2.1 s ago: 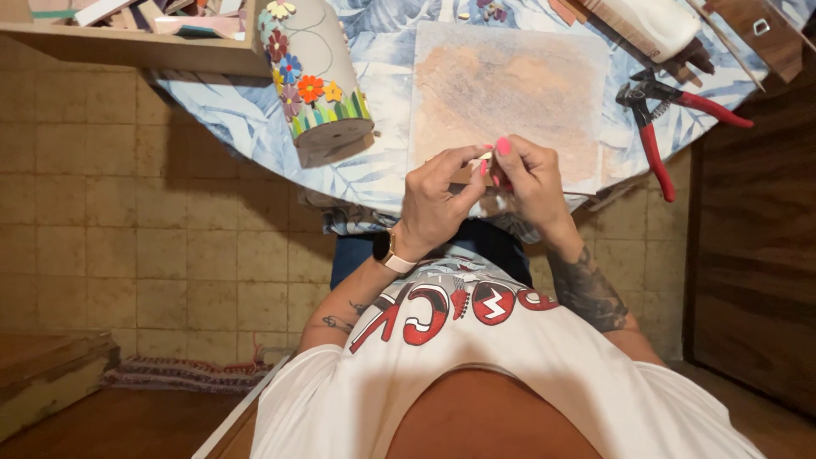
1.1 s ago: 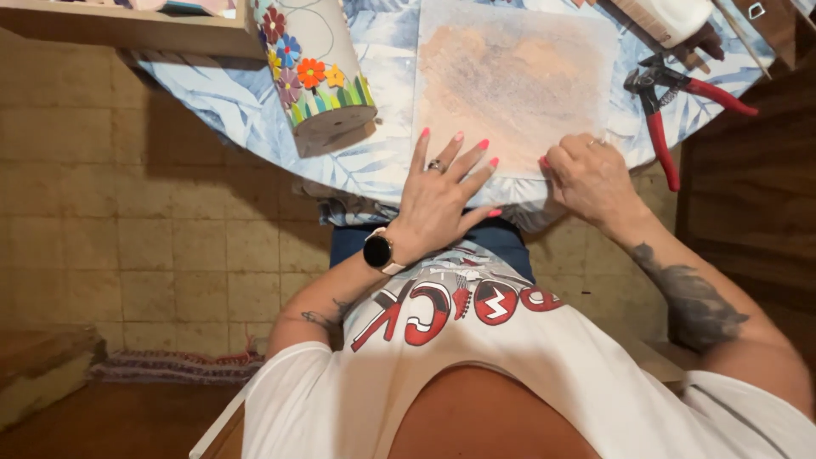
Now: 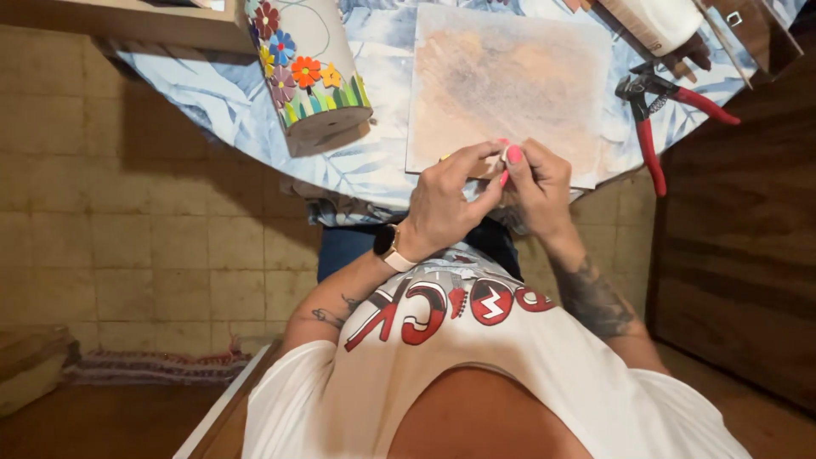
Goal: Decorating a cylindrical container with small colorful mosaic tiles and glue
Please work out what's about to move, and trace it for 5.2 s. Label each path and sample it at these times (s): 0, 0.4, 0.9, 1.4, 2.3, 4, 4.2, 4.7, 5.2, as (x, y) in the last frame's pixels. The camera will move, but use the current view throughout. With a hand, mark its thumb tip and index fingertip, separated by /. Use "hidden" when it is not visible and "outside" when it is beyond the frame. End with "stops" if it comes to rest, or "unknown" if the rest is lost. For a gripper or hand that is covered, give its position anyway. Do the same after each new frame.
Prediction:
small cream mosaic tile: (502, 157) (497, 166) (491, 167) hidden hidden hidden hidden hidden (464, 83)
left hand: (504, 179)/(502, 146) (493, 177)/(501, 158) (490, 179)/(496, 158) (472, 217)/(468, 175) (469, 208)/(466, 169) (419, 121)/(427, 108) (426, 122)/(433, 112) (434, 115)/(439, 104) (461, 106)/(450, 72)
right hand: (511, 153)/(504, 176) (505, 158)/(497, 192) (501, 163)/(505, 185) (443, 82)/(456, 96) (511, 104)/(510, 104) outside outside outside (468, 87)/(489, 75)

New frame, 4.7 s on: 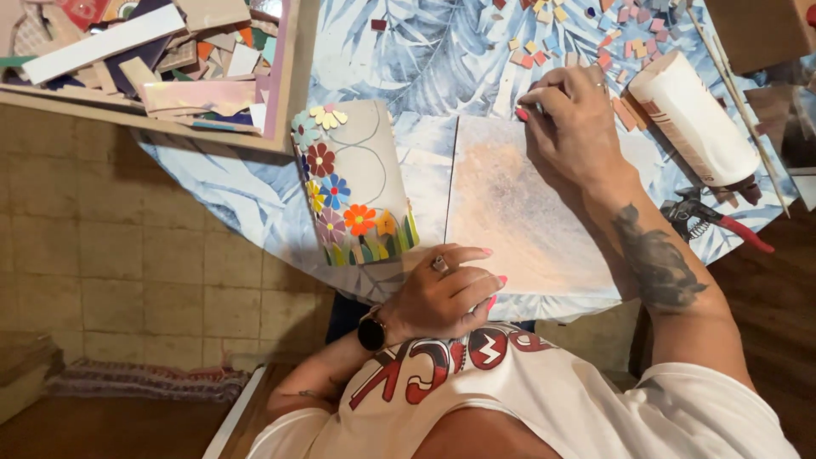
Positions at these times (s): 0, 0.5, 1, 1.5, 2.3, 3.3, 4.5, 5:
small cream mosaic tile: hidden (521, 246) (536, 322) (537, 332) hidden hidden hidden hidden
left hand: (491, 290)/(498, 283) (522, 291)/(518, 268) (542, 348)/(556, 338) (538, 346)/(527, 337) (513, 360)/(511, 329) (508, 361)/(509, 324) (499, 353)/(506, 323) (496, 351)/(504, 313)
right hand: (526, 105)/(529, 94) (525, 253)/(547, 242) (539, 312)/(558, 300) (543, 321)/(554, 308) (495, 270)/(512, 273) (580, 285)/(591, 283) (568, 282)/(578, 278) (583, 287)/(598, 290)

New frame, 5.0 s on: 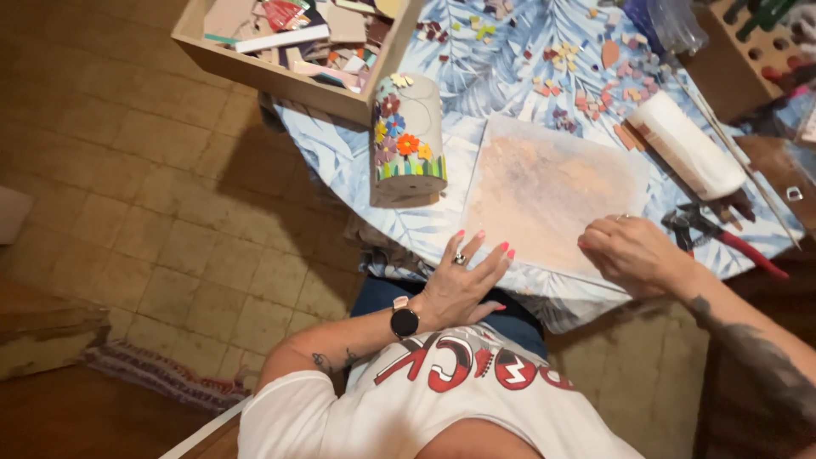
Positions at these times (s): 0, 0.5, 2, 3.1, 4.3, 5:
left hand: (501, 307)/(510, 258) (498, 298)/(507, 259) (515, 226)/(517, 201) (504, 299)/(517, 258) (525, 264)/(528, 224) (527, 232)/(530, 220)
right hand: (582, 244)/(597, 252) (570, 247)/(581, 245) (530, 200)/(509, 223) (524, 223)/(531, 227) (582, 225)/(588, 224) (537, 217)/(528, 235)

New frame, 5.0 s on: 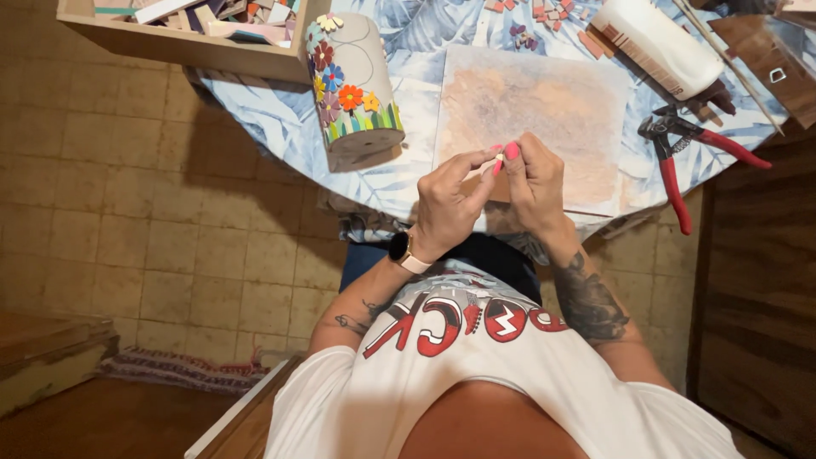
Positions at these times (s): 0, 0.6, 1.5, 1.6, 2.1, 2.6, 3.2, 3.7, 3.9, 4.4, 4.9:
small cream mosaic tile: (498, 157) (500, 164) hidden hidden hidden hidden (520, 183) (521, 187) (517, 188) hidden hidden
left hand: (499, 167)/(500, 153) (496, 176)/(498, 169) (494, 236)/(498, 187) (493, 237)/(497, 185) (494, 242)/(500, 182) (521, 193)/(528, 160) (513, 188)/(520, 176) (518, 191)/(518, 183) (517, 195)/(515, 182) (475, 236)/(477, 193) (466, 245)/(469, 201)
right hand: (508, 148)/(503, 169) (507, 151)/(495, 176) (445, 96)/(463, 100) (471, 127)/(488, 137) (444, 112)/(460, 110) (548, 178)/(545, 192) (529, 176)/(518, 205) (531, 178)/(525, 209) (525, 185)/(529, 202) (452, 134)/(463, 141) (501, 185)/(512, 185)

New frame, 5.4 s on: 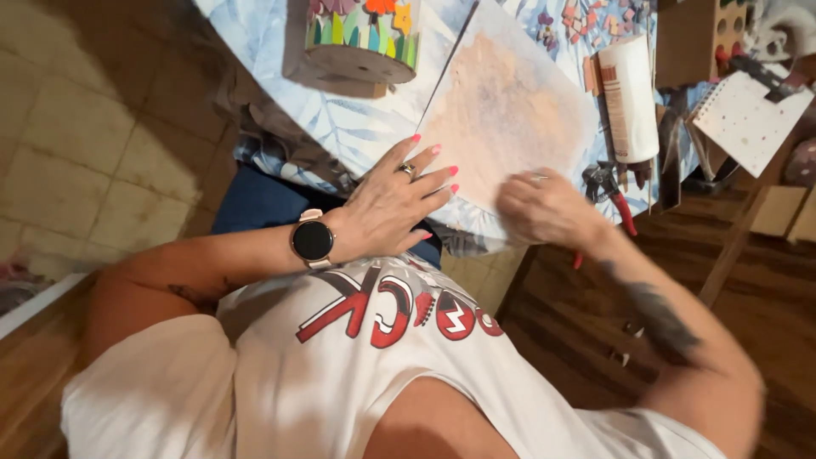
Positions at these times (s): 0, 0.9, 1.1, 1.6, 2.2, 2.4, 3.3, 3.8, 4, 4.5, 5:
small cream mosaic tile: hidden (494, 181) (494, 182) (494, 183) (494, 185) (495, 188) (501, 196) (504, 201) (511, 194) (511, 193) (520, 195)
left hand: (428, 235)/(449, 191) (490, 193)/(496, 179) (463, 214)/(473, 172) (438, 231)/(461, 173) (488, 201)/(509, 178) (492, 197)/(509, 183) (456, 229)/(473, 178) (504, 212)/(522, 182) (508, 211)/(527, 192) (506, 212)/(525, 191) (473, 212)/(487, 181)
right hand: (509, 200)/(508, 199) (501, 180)/(489, 198) (506, 194)/(512, 190) (465, 129)/(469, 135) (502, 183)/(481, 196) (498, 184)/(480, 201) (475, 78)/(484, 82) (511, 204)/(499, 213) (509, 192)/(492, 203) (511, 192)/(488, 208) (496, 179)/(505, 186)

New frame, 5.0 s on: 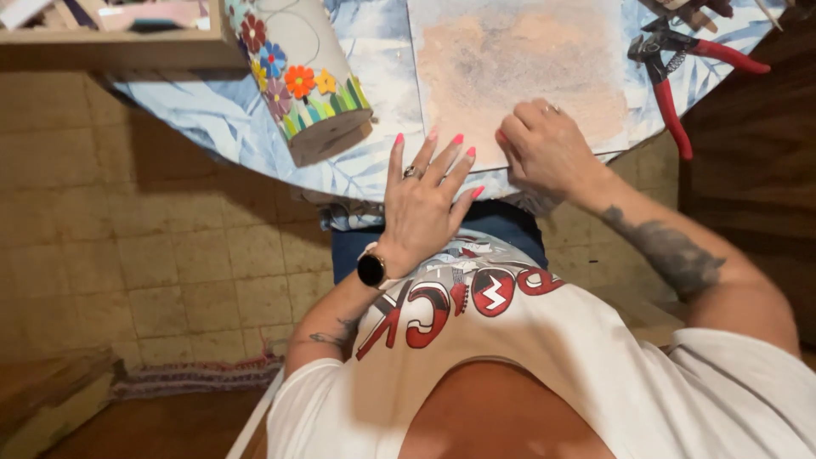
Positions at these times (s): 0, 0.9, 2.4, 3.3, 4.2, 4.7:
small cream mosaic tile: (501, 150) (515, 145) (530, 126) (536, 122) (518, 132) hidden
white glue bottle with brown nozzle: outside outside (767, 81) (777, 76) outside outside
left hand: (479, 185)/(474, 152) (527, 163)/(528, 152) (520, 116)/(512, 122) (527, 115)/(513, 132) (520, 139)/(534, 129) (477, 102)/(506, 81)
right hand: (500, 138)/(514, 138) (523, 149)/(530, 145) (756, 123)/(775, 28) (759, 114)/(775, 30) outside (505, 109)/(513, 79)

